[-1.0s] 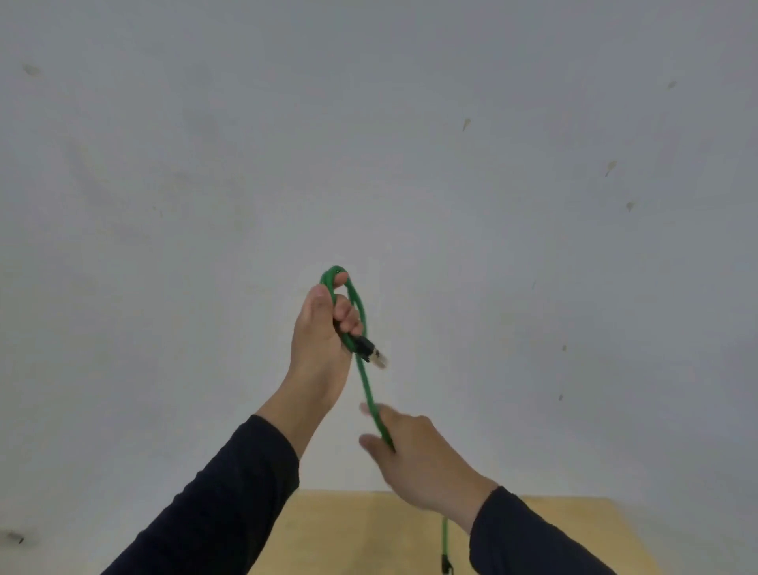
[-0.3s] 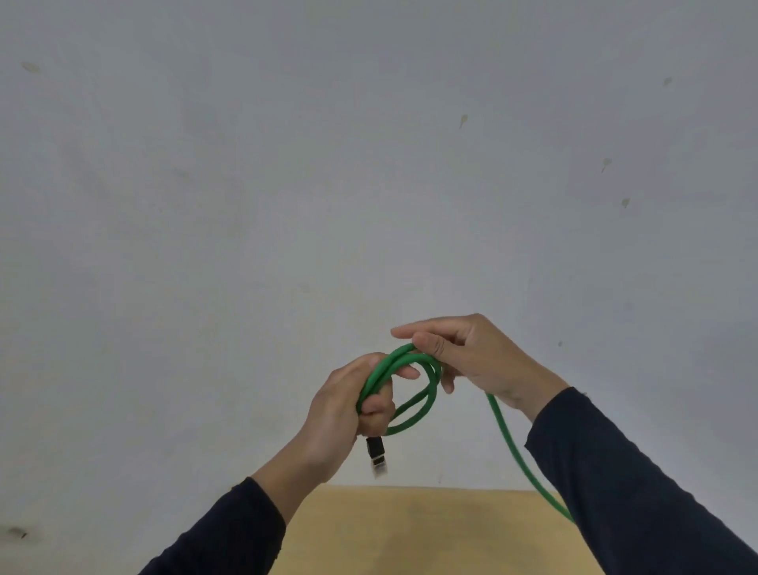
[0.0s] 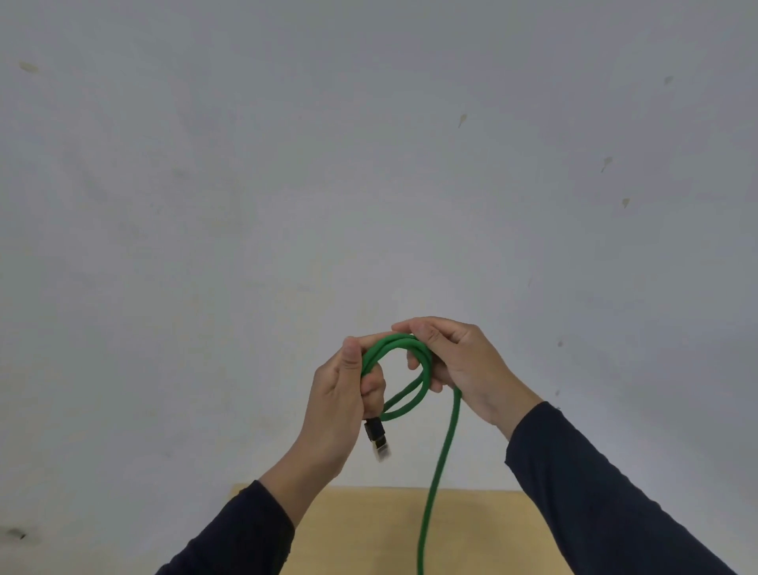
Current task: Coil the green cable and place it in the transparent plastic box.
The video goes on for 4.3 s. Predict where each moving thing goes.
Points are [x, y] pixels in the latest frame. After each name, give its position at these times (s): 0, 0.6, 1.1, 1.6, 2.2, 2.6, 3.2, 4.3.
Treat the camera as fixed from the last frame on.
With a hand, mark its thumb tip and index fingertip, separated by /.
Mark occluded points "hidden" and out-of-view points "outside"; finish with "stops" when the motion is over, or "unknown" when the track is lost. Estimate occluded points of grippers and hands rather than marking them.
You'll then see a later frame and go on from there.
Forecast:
green cable: [398, 375] [348, 323] [389, 374] [357, 368] [374, 371] [373, 365] [362, 361] outside
left hand: [354, 335]/[403, 334] [328, 299]/[341, 277] [360, 339]/[386, 338] [327, 327]/[358, 318] [344, 336]/[373, 321] [341, 329]/[369, 317] [333, 336]/[358, 319] outside
right hand: [411, 320]/[388, 332] [342, 405]/[358, 414] [381, 344]/[377, 303] [407, 332]/[379, 314] [403, 335]/[398, 333] [391, 346]/[385, 347] [379, 364]/[376, 317] outside

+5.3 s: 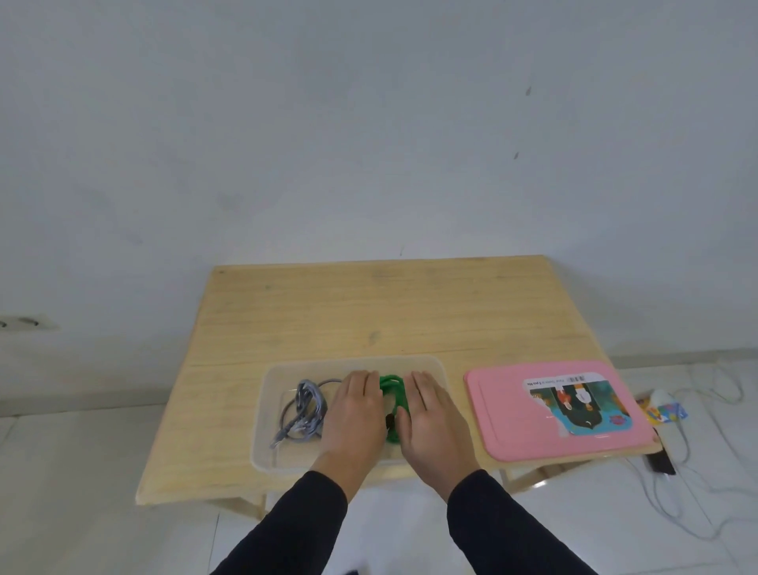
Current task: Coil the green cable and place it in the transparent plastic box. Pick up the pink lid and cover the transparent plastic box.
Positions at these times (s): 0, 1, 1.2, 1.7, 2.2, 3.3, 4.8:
green cable: [393, 405] [406, 418] [406, 418] [406, 418] [406, 418] hidden hidden
pink lid with cartoon sticker: [559, 409] [555, 409] [557, 410] [571, 387] [410, 379] [353, 408] [372, 257]
transparent plastic box: [353, 414] [353, 414] [353, 414] [353, 414] [353, 414] [354, 463] [376, 292]
left hand: [375, 420]/[373, 389] [500, 439]/[477, 412] [501, 424]/[480, 401] [507, 390]/[486, 363] [326, 392]/[305, 366] [270, 414]/[263, 389] [313, 260]/[309, 248]
right hand: [404, 407]/[410, 382] [618, 417]/[619, 398] [614, 417]/[618, 396] [638, 394]/[634, 377] [484, 374]/[486, 351] [430, 411]/[438, 391] [427, 261]/[428, 248]

